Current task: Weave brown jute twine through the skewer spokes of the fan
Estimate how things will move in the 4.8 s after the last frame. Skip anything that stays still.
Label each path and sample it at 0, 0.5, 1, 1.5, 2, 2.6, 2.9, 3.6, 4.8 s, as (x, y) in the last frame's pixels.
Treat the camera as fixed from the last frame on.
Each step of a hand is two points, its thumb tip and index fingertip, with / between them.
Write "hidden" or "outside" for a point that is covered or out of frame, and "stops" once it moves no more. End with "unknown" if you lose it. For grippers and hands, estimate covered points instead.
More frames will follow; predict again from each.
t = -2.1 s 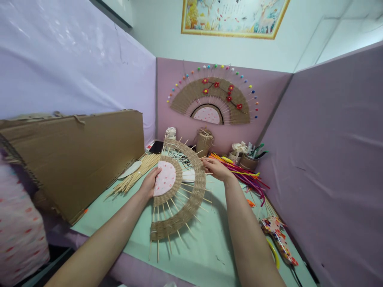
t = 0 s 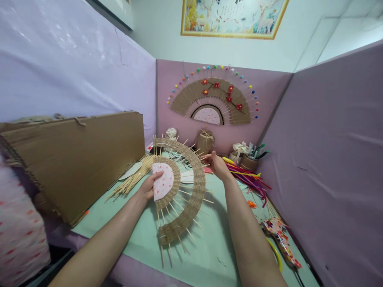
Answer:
woven jute and skewer fan: (177, 179) (176, 174) (177, 175) (174, 168) (173, 170) (168, 167) (169, 167) (167, 166) (170, 161)
left hand: (164, 174)/(169, 171) (163, 172)/(167, 168) (164, 172)/(168, 169) (160, 167)/(164, 162) (159, 169)/(163, 164) (154, 167)/(156, 161) (155, 166)/(157, 161) (153, 166)/(155, 161) (162, 173)/(162, 163)
right hand: (213, 151)/(201, 159) (209, 152)/(198, 160) (203, 155)/(201, 160) (201, 154)/(199, 152) (209, 151)/(197, 158) (201, 161)/(196, 158) (206, 159)/(202, 158) (204, 155)/(196, 163) (212, 155)/(203, 160)

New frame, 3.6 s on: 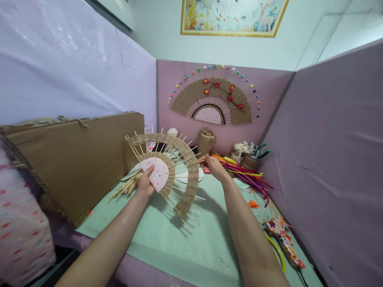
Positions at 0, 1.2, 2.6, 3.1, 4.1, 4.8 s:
woven jute and skewer fan: (169, 166) (172, 161) (166, 157) (167, 157) (166, 156) (171, 160)
left hand: (155, 166)/(157, 161) (164, 173)/(164, 164) (163, 170)/(161, 161) (163, 171)/(161, 161) (162, 170)/(160, 161) (164, 173)/(165, 165)
right hand: (206, 155)/(198, 163) (214, 155)/(204, 160) (204, 158)/(205, 159) (204, 159)/(207, 159) (212, 156)/(199, 171) (213, 158)/(200, 164)

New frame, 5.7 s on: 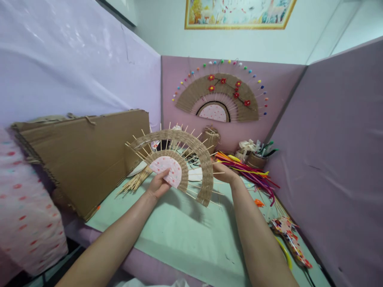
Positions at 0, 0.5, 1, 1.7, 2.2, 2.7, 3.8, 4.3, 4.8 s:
woven jute and skewer fan: (177, 157) (174, 154) (180, 161) (188, 183) (191, 187) stops
small ball of brown jute twine: hidden hidden hidden (196, 155) (196, 155) (198, 160) (201, 174) (204, 175) (197, 170)
left hand: (170, 169)/(171, 162) (169, 171)/(169, 161) (176, 176)/(177, 168) (184, 203)/(188, 204) (193, 153)/(195, 151) unknown

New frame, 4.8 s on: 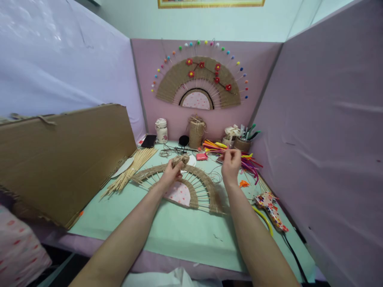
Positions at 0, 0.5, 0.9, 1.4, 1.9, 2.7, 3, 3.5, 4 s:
small ball of brown jute twine: (182, 162) (171, 159) (183, 164) (178, 162) (168, 158) (184, 161) (176, 164) (169, 159) (179, 155)
left hand: (182, 161)/(179, 161) (164, 152)/(168, 160) (174, 157)/(183, 161) (171, 155)/(174, 163) (160, 155)/(163, 159) (177, 158)/(180, 159) (170, 155)/(174, 160) (162, 157)/(162, 160) (173, 158)/(173, 158)
right hand: (229, 152)/(229, 153) (263, 158)/(264, 159) (193, 172)/(192, 155) (229, 148)/(227, 154) (264, 154)/(260, 155) (185, 172)/(186, 163) (214, 153)/(213, 160) (256, 152)/(251, 156) (234, 151)/(244, 147)

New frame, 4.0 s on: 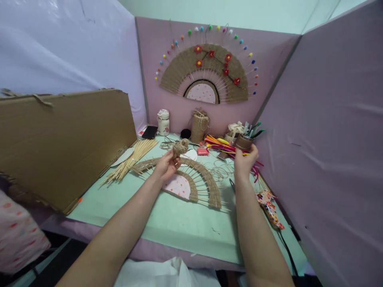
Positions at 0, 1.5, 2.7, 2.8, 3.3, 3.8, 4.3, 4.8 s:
woven jute and skewer fan: (178, 172) (178, 172) (178, 172) (178, 172) (178, 172) (178, 172) (180, 162) (171, 133)
small ball of brown jute twine: (181, 147) (170, 150) (177, 147) (177, 148) (177, 131) (177, 131) (177, 131) hidden
left hand: (175, 151)/(175, 150) (167, 150)/(164, 150) (173, 150)/(172, 152) (175, 148)/(173, 150) (184, 148)/(183, 146) (153, 188)/(153, 183) (178, 178)/(178, 173) (159, 145)/(164, 141)
right hand: (238, 147)/(249, 144) (277, 155)/(268, 155) (223, 149)/(218, 153) (226, 148)/(221, 153) (243, 148)/(235, 150) (201, 163)/(204, 158) (198, 162)/(200, 156) (227, 145)/(213, 143)

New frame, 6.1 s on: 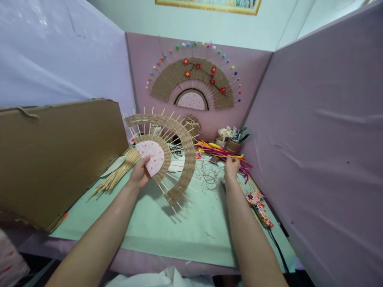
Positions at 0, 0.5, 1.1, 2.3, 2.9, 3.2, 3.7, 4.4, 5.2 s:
woven jute and skewer fan: (164, 145) (165, 147) (166, 145) (160, 144) (157, 144) (155, 143) (155, 143) (153, 142) (151, 144)
left hand: (151, 157)/(156, 152) (152, 157)/(158, 152) (153, 158)/(159, 153) (148, 155)/(151, 150) (146, 155)/(151, 150) (145, 154)/(148, 149) (145, 155)/(145, 148) stops
right hand: (230, 154)/(228, 157) (217, 151)/(217, 151) (209, 153)/(203, 153) (202, 159)/(198, 155) (207, 154)/(196, 156) (204, 159)/(194, 163) (196, 169)/(191, 166) (192, 169)/(190, 167) (188, 176)/(187, 176)

